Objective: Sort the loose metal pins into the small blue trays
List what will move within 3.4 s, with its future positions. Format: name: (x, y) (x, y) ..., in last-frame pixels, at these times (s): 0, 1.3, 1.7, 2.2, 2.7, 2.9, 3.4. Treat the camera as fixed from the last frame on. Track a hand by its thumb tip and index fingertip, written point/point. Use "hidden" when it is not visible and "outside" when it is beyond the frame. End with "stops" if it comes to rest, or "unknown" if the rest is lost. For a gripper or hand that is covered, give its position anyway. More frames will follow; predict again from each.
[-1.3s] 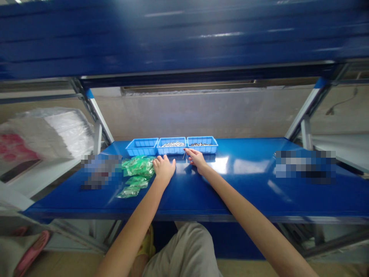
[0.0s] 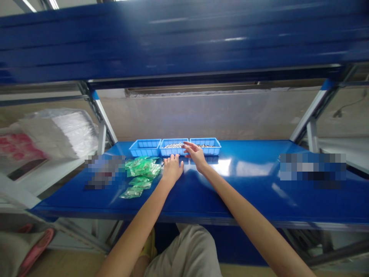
thin metal pin: hidden (181, 154) (181, 152) (181, 153) (186, 151) (186, 152) (181, 141)
left hand: (182, 161)/(179, 157) (182, 153)/(181, 154) (182, 152)/(181, 156) (177, 150)/(179, 158) (170, 159)/(168, 158) (170, 161)/(171, 159) (189, 168)/(190, 166)
right hand: (185, 146)/(183, 143) (185, 155)/(182, 153) (182, 154)/(181, 152) (182, 153)/(182, 154) (186, 150)/(185, 152) (186, 150)/(186, 153) (184, 145)/(184, 139)

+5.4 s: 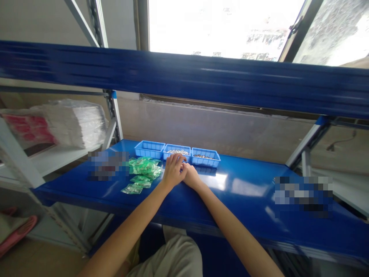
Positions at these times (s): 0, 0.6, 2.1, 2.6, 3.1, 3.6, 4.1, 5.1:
thin metal pin: hidden (183, 167) (182, 164) (180, 163) (182, 163) (185, 162) (189, 155) hidden
left hand: (184, 165)/(186, 161) (180, 164)/(183, 162) (182, 167)/(181, 167) (180, 159)/(179, 160) (185, 163)/(185, 162) (186, 165)/(185, 166) (180, 155)/(179, 154) (141, 160)/(138, 158)
right hand: (179, 171)/(177, 171) (184, 168)/(186, 169) (184, 162)/(184, 164) (182, 165)/(182, 166) (182, 166)/(182, 166) (186, 158)/(185, 158) (192, 155)/(187, 156) (187, 162)/(186, 164)

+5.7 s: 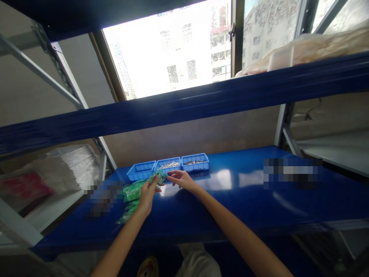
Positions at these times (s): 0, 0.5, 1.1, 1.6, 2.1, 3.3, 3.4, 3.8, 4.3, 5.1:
small green plastic bag: (160, 178) (166, 178) (172, 171) (168, 171) (165, 177) hidden hidden hidden hidden hidden
small green plastic bag: hidden hidden hidden hidden hidden hidden hidden hidden (153, 177) (163, 184)
left hand: (160, 176)/(160, 177) (162, 177)/(162, 174) (148, 174)/(151, 170) (162, 171)/(160, 168) (162, 179)/(166, 175) (149, 166)/(147, 170) (147, 165)/(144, 167) (143, 181)/(143, 181) (148, 173)/(150, 174) (162, 185)/(162, 185)
right hand: (168, 178)/(167, 175) (168, 176)/(169, 176) (173, 172)/(175, 172) (172, 171)/(174, 168) (173, 177)/(170, 179) (165, 180)/(163, 175) (165, 180)/(163, 176) (170, 179)/(168, 176) (163, 182)/(162, 178) (164, 181)/(166, 180)

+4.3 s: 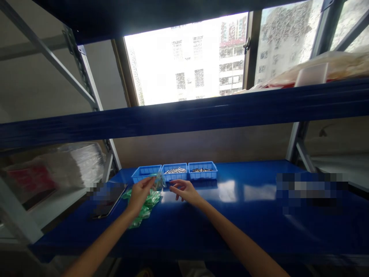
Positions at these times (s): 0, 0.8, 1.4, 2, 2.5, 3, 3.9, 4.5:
small green plastic bag: (160, 182) (169, 190) (172, 194) (176, 197) (176, 194) (175, 196) (149, 175) hidden
left hand: (156, 177)/(157, 179) (168, 192)/(168, 191) (168, 194)/(170, 190) (171, 194)/(172, 198) (171, 192)/(173, 191) (169, 200)/(173, 197) (147, 177)/(147, 176) unknown
right hand: (170, 188)/(168, 184) (171, 188)/(172, 187) (173, 194)/(173, 190) (176, 196)/(177, 192) (176, 195)/(177, 189) (178, 199)/(180, 201) (171, 194)/(172, 197) (171, 197)/(170, 200)

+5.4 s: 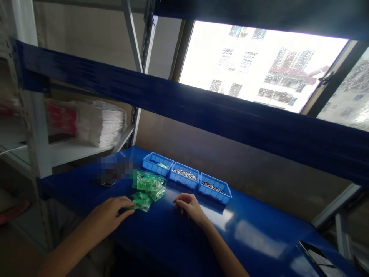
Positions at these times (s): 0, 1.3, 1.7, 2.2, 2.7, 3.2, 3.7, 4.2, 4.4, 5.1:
small green plastic bag: (138, 205) (182, 186) (180, 189) (164, 173) (162, 165) hidden hidden hidden hidden hidden
small green plastic bag: hidden hidden hidden hidden hidden hidden hidden (171, 181) (176, 189) (174, 196)
left hand: (135, 211)/(136, 208) (179, 179)/(177, 182) (177, 187)/(175, 184) (164, 171)/(161, 171) (162, 162)/(161, 160) (166, 167)/(163, 166) (166, 181)/(162, 179) (175, 180)/(173, 181) (179, 183)/(177, 185) (176, 199)/(176, 191)
right hand: (176, 201)/(173, 203) (187, 186)/(184, 186) (179, 193)/(179, 186) (177, 193)/(177, 183) (172, 198)/(172, 187) (173, 197)/(171, 190) (173, 197)/(170, 193) (179, 191)/(180, 184) (180, 189)/(180, 183) (177, 198)/(177, 195)

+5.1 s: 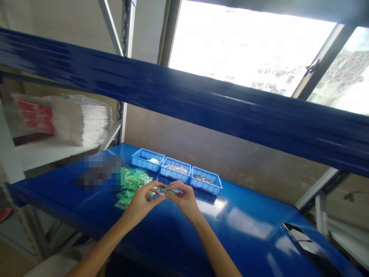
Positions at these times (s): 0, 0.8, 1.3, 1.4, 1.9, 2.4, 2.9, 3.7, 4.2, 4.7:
small green plastic bag: (163, 192) (155, 157) hidden hidden hidden hidden hidden hidden hidden hidden
small green plastic bag: hidden hidden hidden hidden hidden (137, 175) (135, 174) (164, 199) (152, 165) (154, 158)
left hand: (165, 195)/(165, 187) (155, 154)/(156, 151) (152, 155)/(153, 151) (154, 157)/(156, 155) (157, 156)/(155, 157) (143, 180)/(137, 169) (142, 175)/(141, 169) (163, 197)/(167, 189) (147, 170)/(149, 176) (153, 157)/(151, 157)
right hand: (165, 194)/(165, 191) (178, 178)/(171, 178) (172, 183)/(167, 183) (171, 185)/(167, 184) (175, 186)/(173, 185) (172, 192)/(169, 190) (168, 194)/(165, 192) (167, 197)/(163, 197) (167, 194)/(169, 181) (169, 189)/(164, 185)

